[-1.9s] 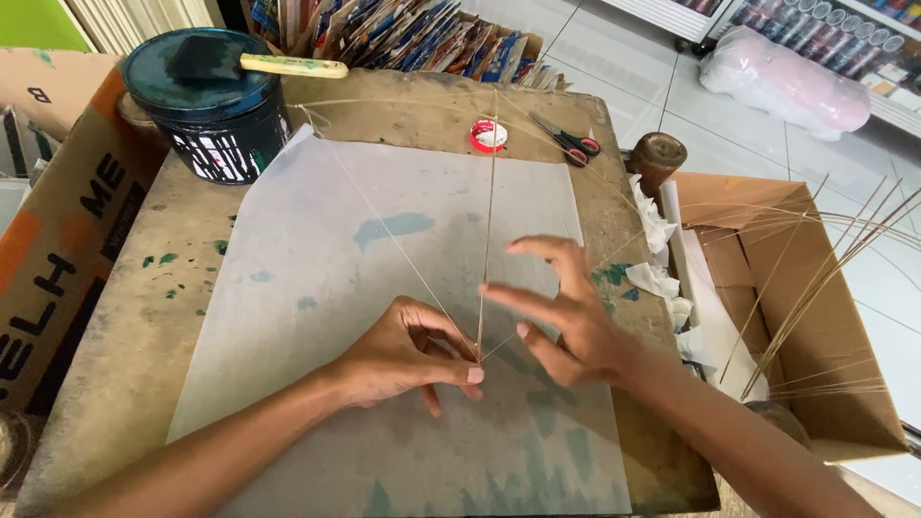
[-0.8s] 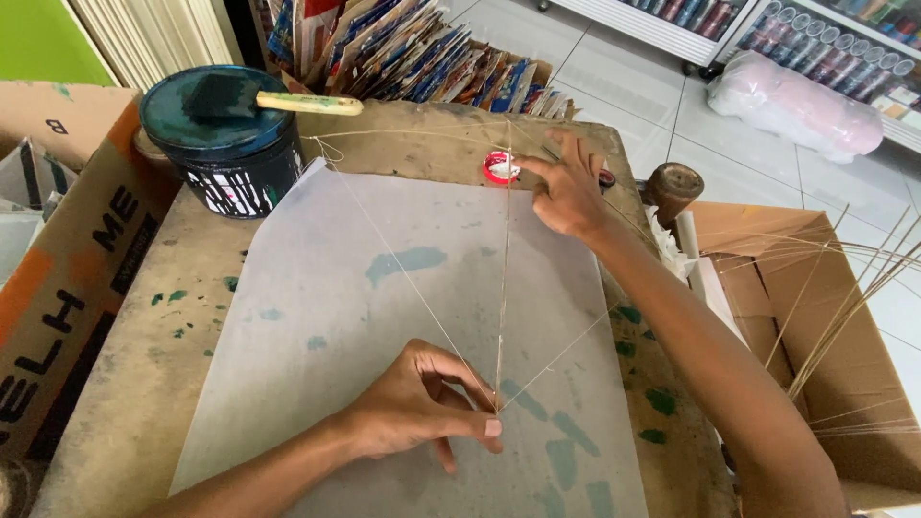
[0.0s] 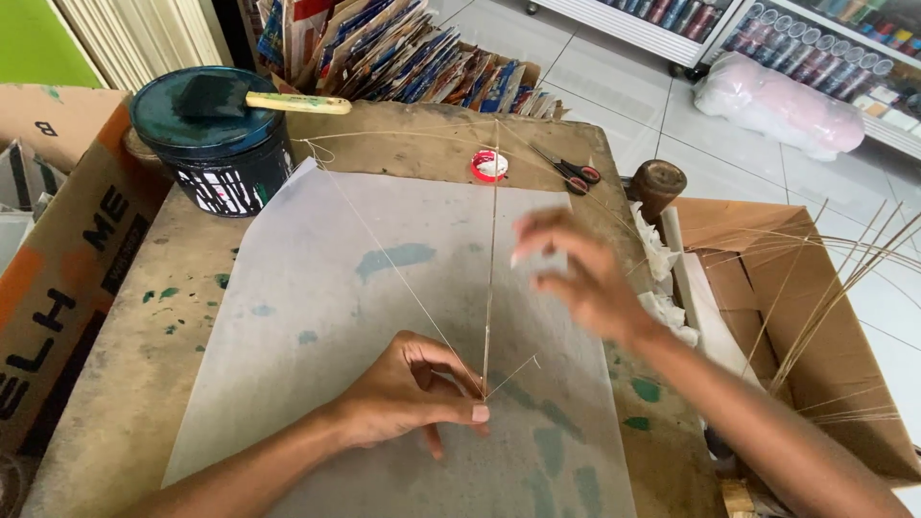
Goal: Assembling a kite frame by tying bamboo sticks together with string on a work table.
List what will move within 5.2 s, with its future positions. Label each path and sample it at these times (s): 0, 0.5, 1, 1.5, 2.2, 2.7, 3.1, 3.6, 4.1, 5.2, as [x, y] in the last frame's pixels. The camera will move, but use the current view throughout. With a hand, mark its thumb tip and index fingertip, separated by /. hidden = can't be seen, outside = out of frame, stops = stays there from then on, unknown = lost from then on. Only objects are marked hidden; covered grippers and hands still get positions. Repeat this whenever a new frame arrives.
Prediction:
bamboo and string kite frame: [492, 248] [494, 247] [491, 248] [491, 247] [490, 248] [490, 247] [490, 249] [489, 248] [490, 254] [448, 265]
left hand: [488, 414]/[482, 405] [468, 376]/[482, 395] [473, 372]/[477, 390] [473, 372]/[479, 393] [465, 368]/[482, 394] [466, 366]/[483, 391] [468, 368]/[480, 395] [466, 369]/[477, 393] [466, 373]/[473, 399] [488, 137]/[488, 131]
right hand: [528, 277]/[519, 262] [520, 393]/[489, 391] [512, 400]/[476, 404] [526, 389]/[482, 401] [526, 394]/[479, 405] [533, 388]/[482, 391] [538, 367]/[489, 365] [543, 306]/[528, 263] [530, 166]/[539, 119] [517, 139]/[563, 55]

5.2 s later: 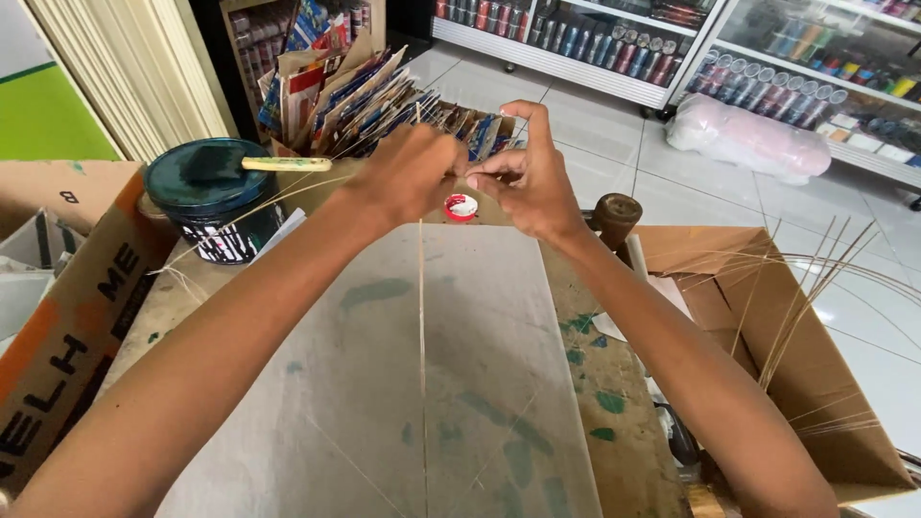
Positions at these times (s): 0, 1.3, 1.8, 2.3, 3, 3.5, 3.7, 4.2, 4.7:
bamboo and string kite frame: [422, 295] [331, 306] [314, 315] stops
left hand: [453, 182]/[452, 177] [443, 205]/[443, 205] [426, 207]/[423, 214] [417, 211]/[413, 224] [422, 206]/[428, 210] stops
right hand: [472, 183]/[501, 114] [452, 213]/[475, 154] [495, 210]/[475, 196] [481, 212]/[459, 203] [514, 222]/[484, 212] [529, 219]/[498, 211] [528, 218]/[496, 211] [515, 218]/[479, 211] [504, 220]/[469, 210]

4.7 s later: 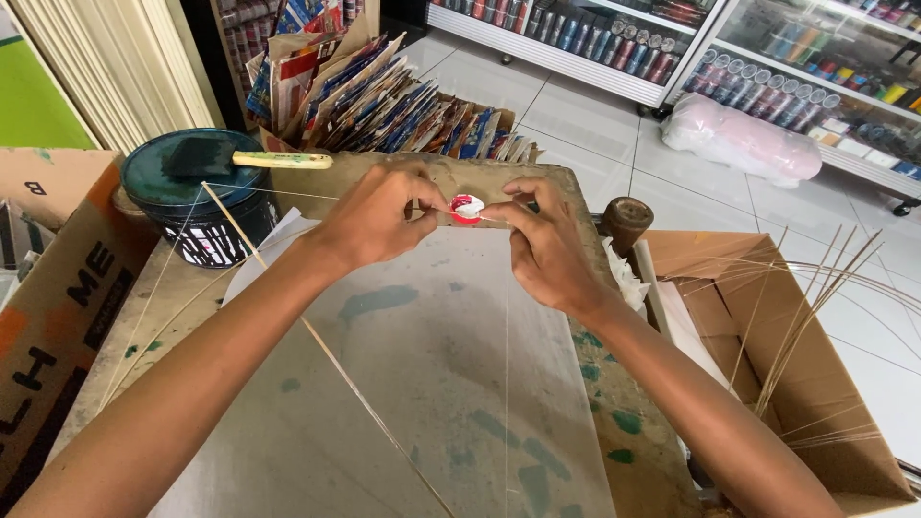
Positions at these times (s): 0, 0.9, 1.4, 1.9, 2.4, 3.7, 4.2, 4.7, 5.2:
bamboo and string kite frame: [311, 328] [312, 327] [312, 326] [309, 326] [308, 325] [307, 326] [317, 324] [368, 320] [442, 307]
left hand: [433, 213]/[440, 216] [434, 217]/[443, 220] [436, 214]/[444, 217] [435, 210]/[444, 214] [433, 213]/[440, 218] [431, 212]/[439, 217] [446, 215]/[459, 221] [473, 202]/[479, 186] [380, 201]/[380, 201]
right hand: [520, 227]/[483, 216] [541, 228]/[502, 224] [539, 235]/[503, 220] [546, 241]/[508, 222] [542, 243]/[505, 222] [548, 250]/[504, 212] [485, 234]/[497, 136] [523, 227]/[547, 141] [597, 235]/[636, 164]

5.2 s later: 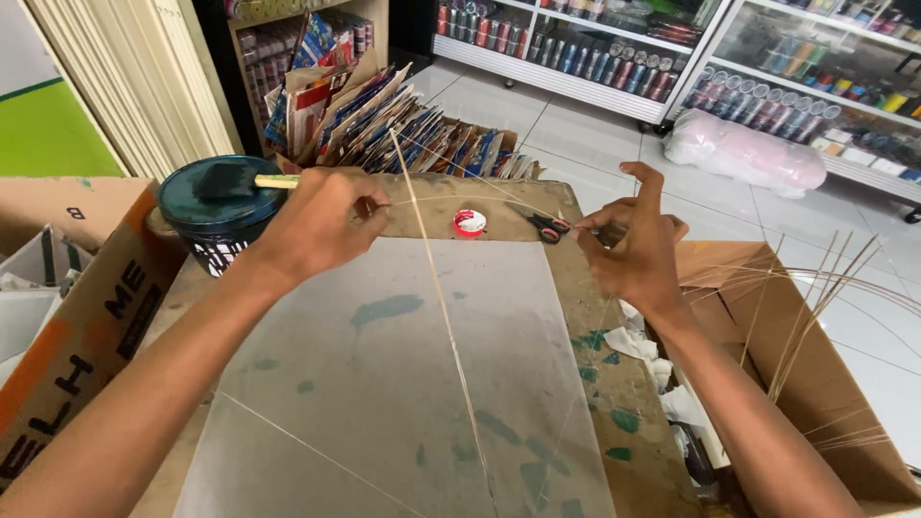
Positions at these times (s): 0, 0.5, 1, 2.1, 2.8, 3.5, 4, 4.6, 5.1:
bamboo and string kite frame: [443, 309] [480, 306] [517, 338] [525, 340] stops
left hand: [385, 214]/[385, 214] [429, 194]/[431, 203] [405, 218]/[409, 199] [369, 236]/[381, 222] [364, 235]/[369, 223] [368, 234]/[369, 219] [370, 233]/[366, 221] stops
right hand: [585, 240]/[616, 174] [500, 203]/[491, 122] [569, 230]/[568, 168] [564, 249]/[554, 203] [493, 223]/[463, 219] [447, 221]/[415, 203] [410, 230]/[377, 222] stops

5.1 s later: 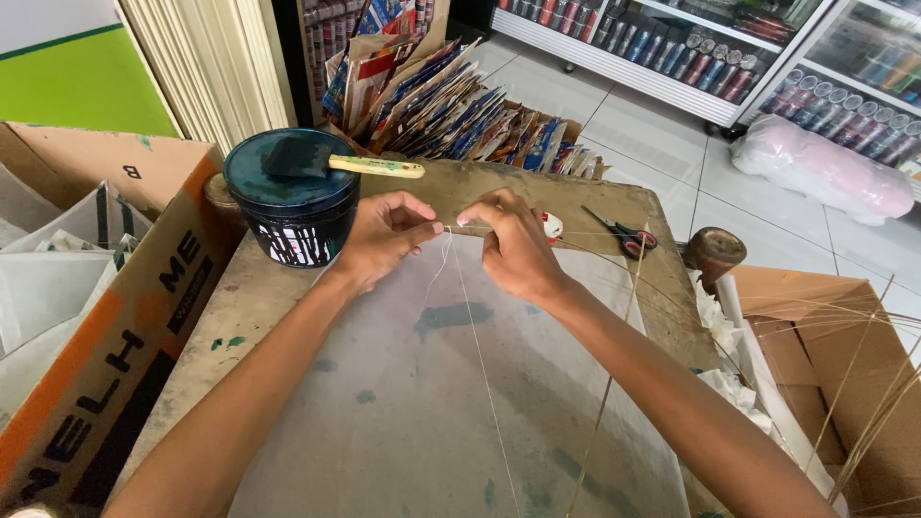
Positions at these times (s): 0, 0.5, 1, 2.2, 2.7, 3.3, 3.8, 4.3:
left hand: [439, 230]/[435, 215] [438, 228]/[431, 216] [440, 227]/[426, 217] [445, 214]/[428, 210] [436, 211]/[426, 210] stops

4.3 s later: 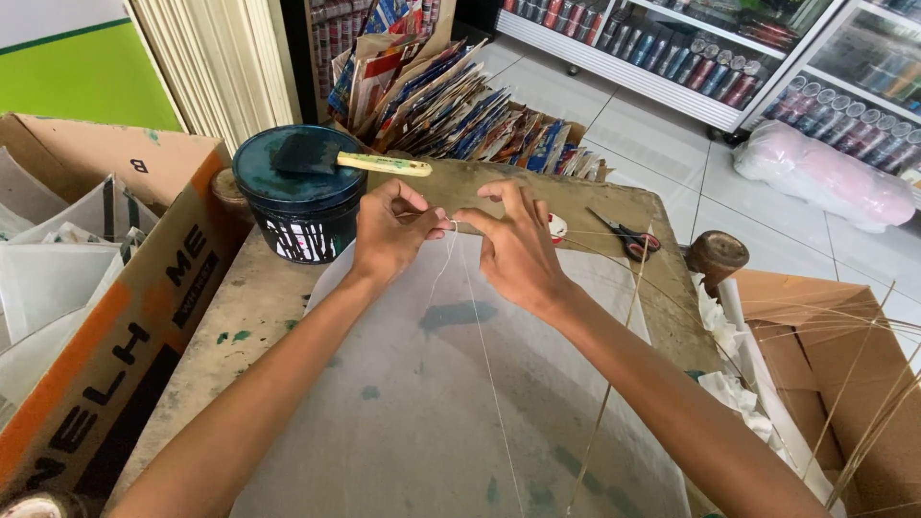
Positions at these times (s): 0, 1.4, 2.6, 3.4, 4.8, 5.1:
bamboo and string kite frame: [610, 374] [609, 374] [603, 371] [598, 386] [841, 242] [826, 248]
left hand: [442, 210]/[430, 207] [442, 209]/[430, 208] [444, 208]/[430, 207] [515, 262]/[516, 249] outside outside
right hand: [495, 236]/[461, 223] [496, 243]/[461, 225] [507, 236]/[476, 206] [612, 276]/[604, 234] outside outside

